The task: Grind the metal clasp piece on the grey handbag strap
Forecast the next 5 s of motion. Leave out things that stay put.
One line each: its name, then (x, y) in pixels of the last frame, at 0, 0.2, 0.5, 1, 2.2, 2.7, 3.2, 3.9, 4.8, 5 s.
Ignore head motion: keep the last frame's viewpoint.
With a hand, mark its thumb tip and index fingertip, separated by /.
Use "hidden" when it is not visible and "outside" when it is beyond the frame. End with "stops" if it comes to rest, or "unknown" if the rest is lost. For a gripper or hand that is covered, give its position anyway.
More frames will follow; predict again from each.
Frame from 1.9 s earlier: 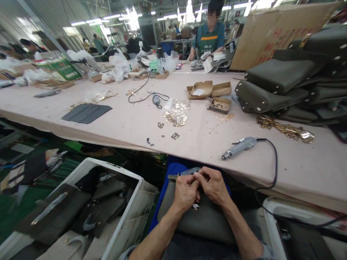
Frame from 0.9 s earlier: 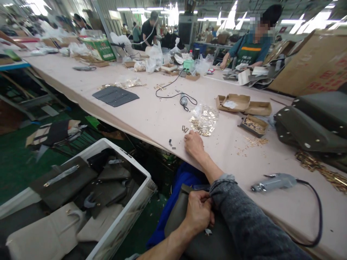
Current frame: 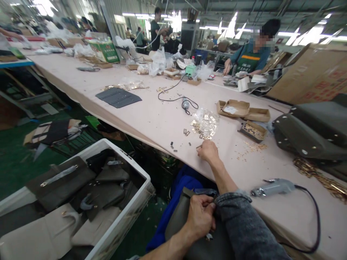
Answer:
grey handbag with strap: (201, 242) (202, 243) (207, 243) (214, 247) (226, 253) (226, 254) (226, 255) (224, 256) (231, 258) (232, 257)
gold metal clasp piece: (198, 148) (199, 148) (207, 154) (225, 167) (227, 204) (228, 209) (226, 211) (226, 211) (231, 208) (230, 210)
left hand: (219, 202)/(221, 211) (220, 204)/(223, 214) (222, 204)/(224, 214) (223, 204)/(223, 213) (232, 209)/(234, 206) (232, 210)/(232, 214) (230, 209)/(232, 210) (230, 211)/(230, 207) (231, 213)/(233, 206) (231, 212)/(234, 207)
right hand: (202, 149)/(202, 147) (200, 148)/(199, 148) (203, 148)/(197, 146) (226, 170)/(224, 163) (232, 201)/(228, 201) (231, 202)/(227, 199) (232, 203)/(226, 202) (232, 204)/(227, 207) (236, 208)/(232, 207) (236, 205)/(230, 208)

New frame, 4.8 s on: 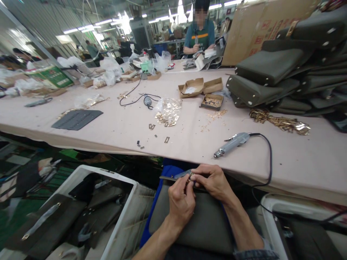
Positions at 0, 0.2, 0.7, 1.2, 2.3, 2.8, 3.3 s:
grey handbag with strap: (192, 220) (193, 218) (191, 220) (188, 221) (185, 222) (185, 220) (185, 218)
gold metal clasp piece: (190, 178) (190, 179) (188, 180) hidden (185, 175) (186, 172) (187, 170)
left hand: (192, 182)/(193, 175) (191, 181)/(194, 175) (188, 183)/(191, 177) (190, 180)/(191, 174) (188, 175)/(191, 178) (187, 171)/(192, 175) (186, 171)/(191, 176)
right hand: (191, 175)/(191, 176) (193, 173)/(190, 177) (189, 174)/(187, 178) (189, 171)/(187, 171) (186, 172)/(185, 170) (235, 143)/(250, 145) unknown

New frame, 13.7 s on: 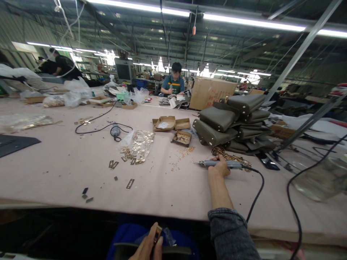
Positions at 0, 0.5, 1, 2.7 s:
grey corded electric rotary tool: (222, 165) (224, 165) (227, 167) (151, 246)
right hand: (224, 155)/(221, 158) (228, 156)/(225, 158) (225, 155)/(229, 161) (128, 252)/(131, 251)

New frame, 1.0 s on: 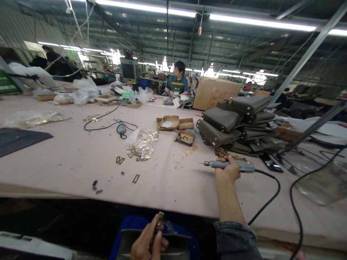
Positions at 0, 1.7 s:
grey corded electric rotary tool: (230, 166) (159, 231)
right hand: (229, 154)/(232, 160) (139, 235)/(142, 235)

